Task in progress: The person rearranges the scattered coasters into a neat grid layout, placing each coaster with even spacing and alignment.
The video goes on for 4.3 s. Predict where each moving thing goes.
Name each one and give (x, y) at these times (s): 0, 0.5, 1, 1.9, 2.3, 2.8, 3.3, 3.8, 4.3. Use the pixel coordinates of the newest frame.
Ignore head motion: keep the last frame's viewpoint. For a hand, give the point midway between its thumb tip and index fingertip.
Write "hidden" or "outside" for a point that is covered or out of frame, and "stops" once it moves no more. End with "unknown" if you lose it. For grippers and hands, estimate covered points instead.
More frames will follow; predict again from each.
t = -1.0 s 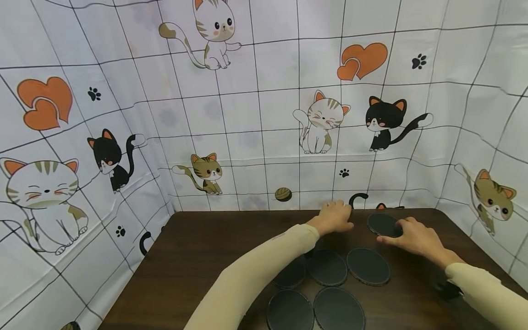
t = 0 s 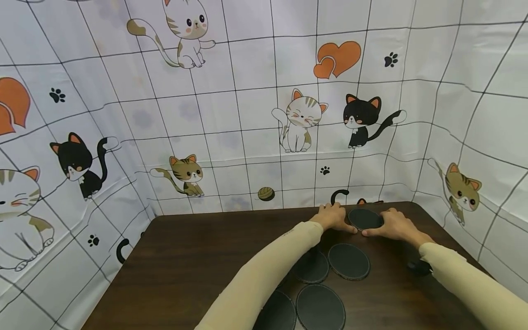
dark round coaster: (365, 219) (364, 220) (363, 221) (375, 229) (380, 253) (374, 297) (370, 302) stops
left hand: (353, 225) (355, 226) (354, 227) (361, 235) (361, 259) (352, 300) (345, 311) stops
right hand: (375, 223) (374, 225) (374, 224) (386, 234) (391, 260) (385, 299) (388, 307) stops

